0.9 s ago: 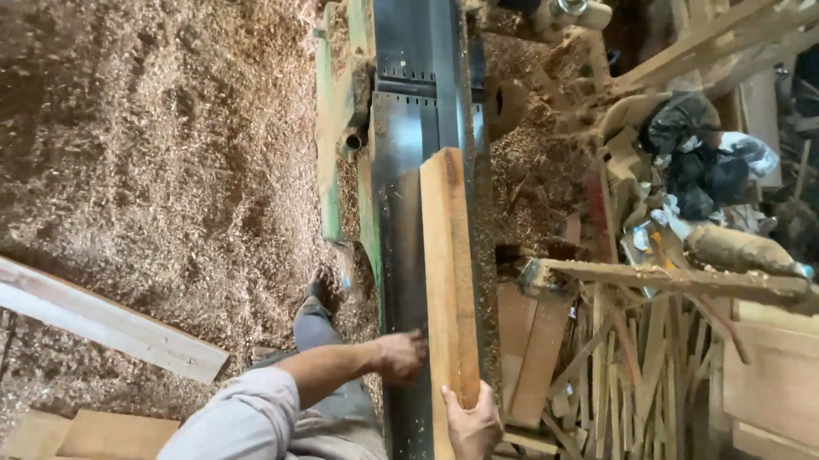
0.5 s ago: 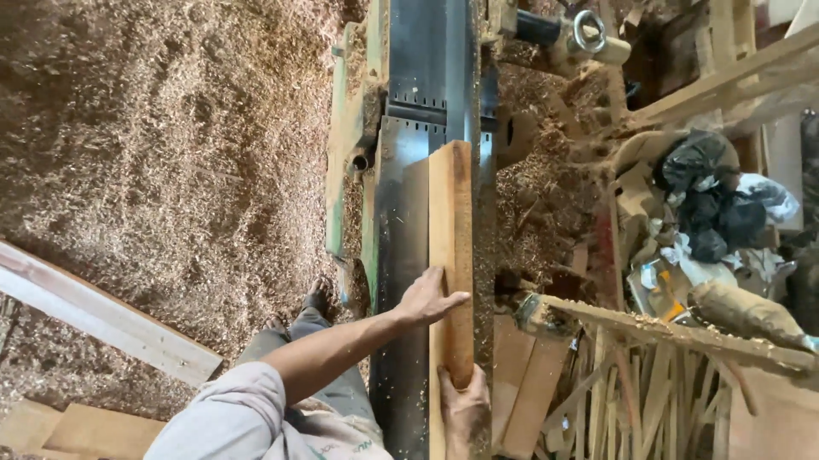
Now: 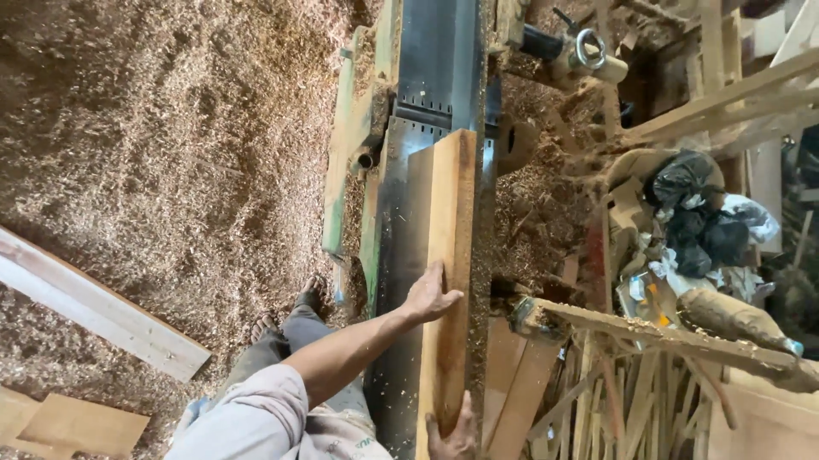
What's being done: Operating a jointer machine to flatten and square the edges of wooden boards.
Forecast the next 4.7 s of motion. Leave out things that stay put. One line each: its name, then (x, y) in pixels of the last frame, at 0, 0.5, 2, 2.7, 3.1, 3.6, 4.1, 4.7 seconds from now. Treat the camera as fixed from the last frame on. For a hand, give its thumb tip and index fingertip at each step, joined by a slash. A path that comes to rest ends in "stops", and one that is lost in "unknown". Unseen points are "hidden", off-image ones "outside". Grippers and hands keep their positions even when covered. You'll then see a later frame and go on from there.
long light-brown wooden board: (447, 300) (448, 268) outside (440, 12) (441, 197) (443, 295) (445, 250) (451, 174)
left hand: (461, 291)/(443, 265) (463, 248)/(444, 225) (217, 266)/(215, 278) (323, 128)/(313, 124) (446, 191)/(424, 170) (454, 297)/(439, 285) (457, 242)/(442, 227) (461, 172)/(446, 161)
right hand: (431, 410)/(472, 389) (434, 375)/(462, 352) (446, 38)/(467, 0) (437, 102)/(463, 65) (427, 304)/(457, 280) (427, 406)/(459, 386) (431, 355)/(458, 334) (435, 283)/(461, 258)

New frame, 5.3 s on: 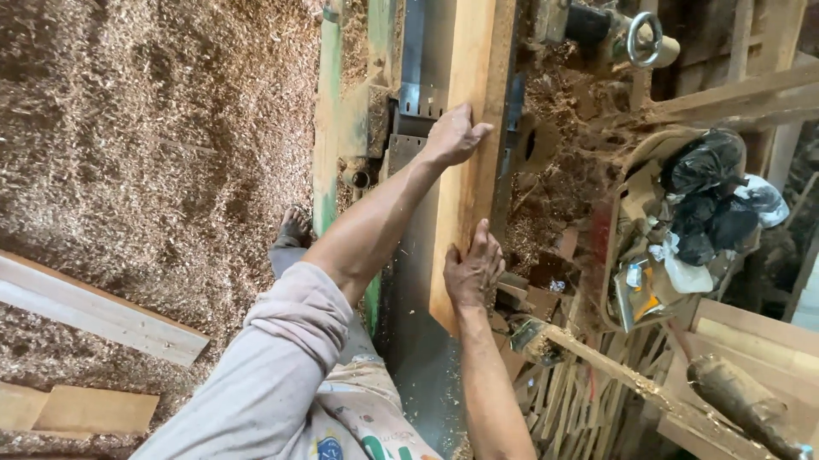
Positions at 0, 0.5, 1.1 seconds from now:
long light-brown wooden board: (471, 143) (476, 76) outside
left hand: (492, 129)/(472, 125) (412, 126)/(407, 115) (244, 230)/(242, 236)
right hand: (454, 249)/(487, 221) (461, 164)/(495, 128) (469, 66)/(506, 19)

